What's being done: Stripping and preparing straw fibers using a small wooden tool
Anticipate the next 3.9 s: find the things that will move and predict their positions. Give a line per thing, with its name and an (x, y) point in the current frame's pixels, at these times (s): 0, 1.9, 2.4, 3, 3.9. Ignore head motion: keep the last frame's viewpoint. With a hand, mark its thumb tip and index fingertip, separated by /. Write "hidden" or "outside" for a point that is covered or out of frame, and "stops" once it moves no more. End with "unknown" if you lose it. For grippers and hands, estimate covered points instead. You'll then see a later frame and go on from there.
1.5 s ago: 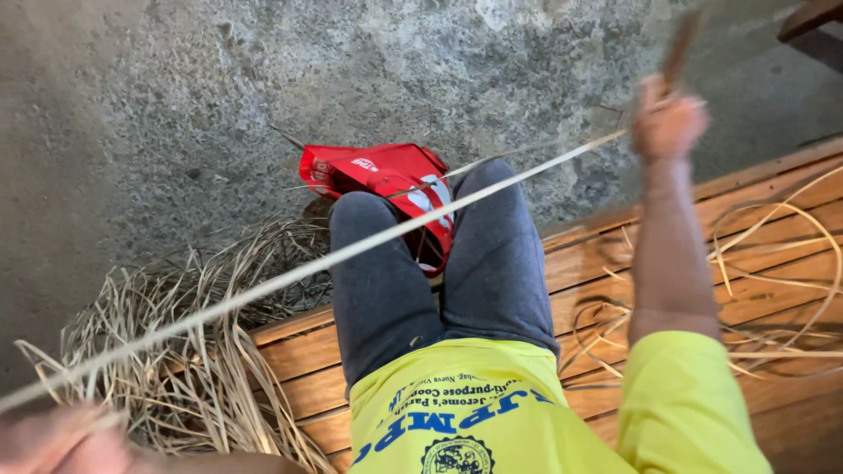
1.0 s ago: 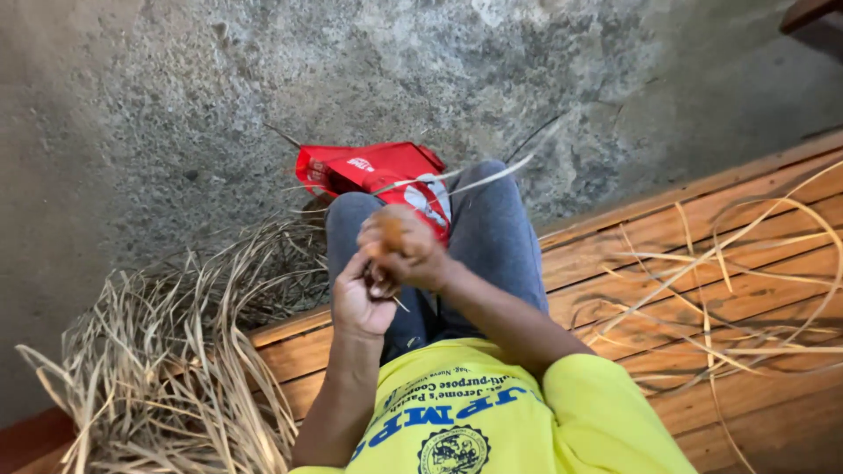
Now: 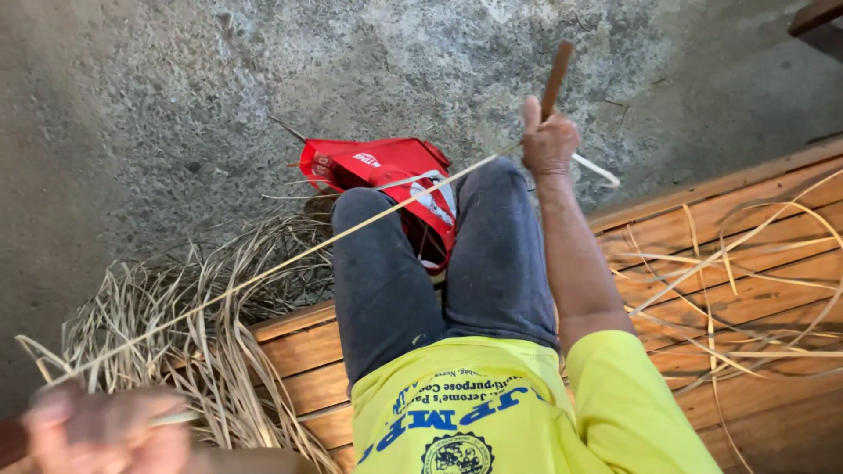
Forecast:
small wooden stripping tool: (552, 92) (450, 89) (579, 46) (385, 191) (346, 163)
long pale straw strip: (316, 248) (260, 285) (449, 178) (393, 244) (340, 256)
left hand: (57, 450)/(53, 420) (33, 454)/outside (391, 267)/(390, 261) (397, 250)/(400, 248) (275, 287)/(249, 269)
right hand: (531, 99)/(533, 125) (438, 105)/(447, 119) (552, 124)/(542, 116) (375, 214)/(407, 231) (365, 189)/(360, 181)

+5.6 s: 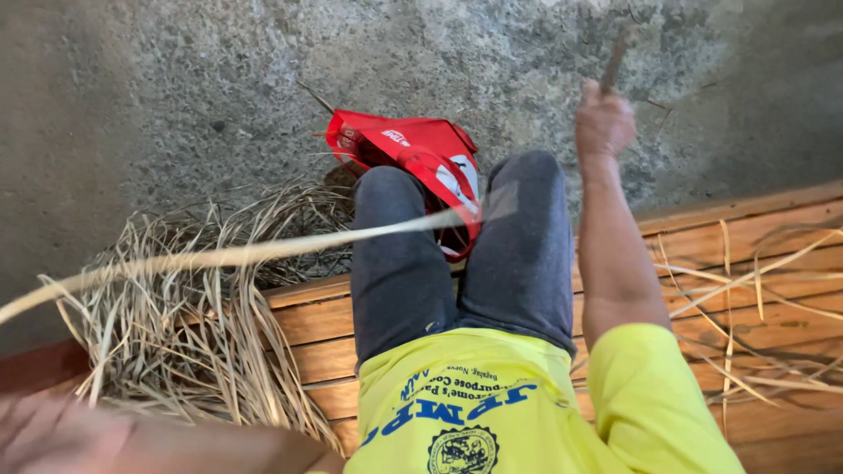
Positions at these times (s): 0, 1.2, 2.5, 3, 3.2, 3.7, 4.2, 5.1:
small wooden stripping tool: (611, 72) (731, 398) (509, 203) (337, 298) (337, 296) (455, 159) (506, 197) (629, 193)
long pale straw strip: (250, 253) outside hidden hidden hidden hidden hidden hidden
long pale straw strip: hidden hidden hidden (295, 253) (307, 261) (396, 250) (454, 256) (563, 249)
left hand: outside (293, 228)/(294, 223) (233, 350)/(228, 348) (350, 340)/(349, 331) (344, 350)/(341, 341) (319, 436)/(316, 422) (305, 456)/(306, 439) (290, 440)/(293, 446)
right hand: (589, 83)/(596, 111) (725, 409)/(720, 399) (491, 213)/(482, 209) (335, 323)/(352, 342) (328, 315)/(339, 332) (433, 169)/(431, 181) (514, 202)/(519, 189) (693, 153)/(699, 178)

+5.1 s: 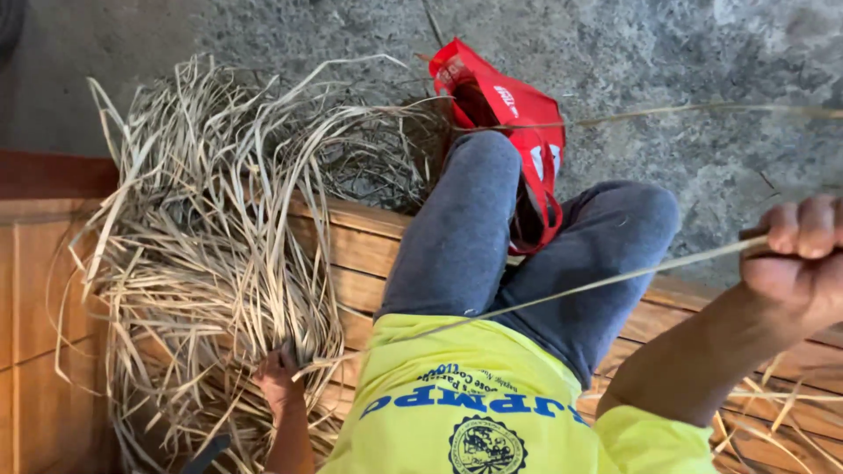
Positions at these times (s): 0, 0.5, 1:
left hand: (282, 348)/(282, 355) (288, 334)/(280, 349) (253, 338)/(245, 347)

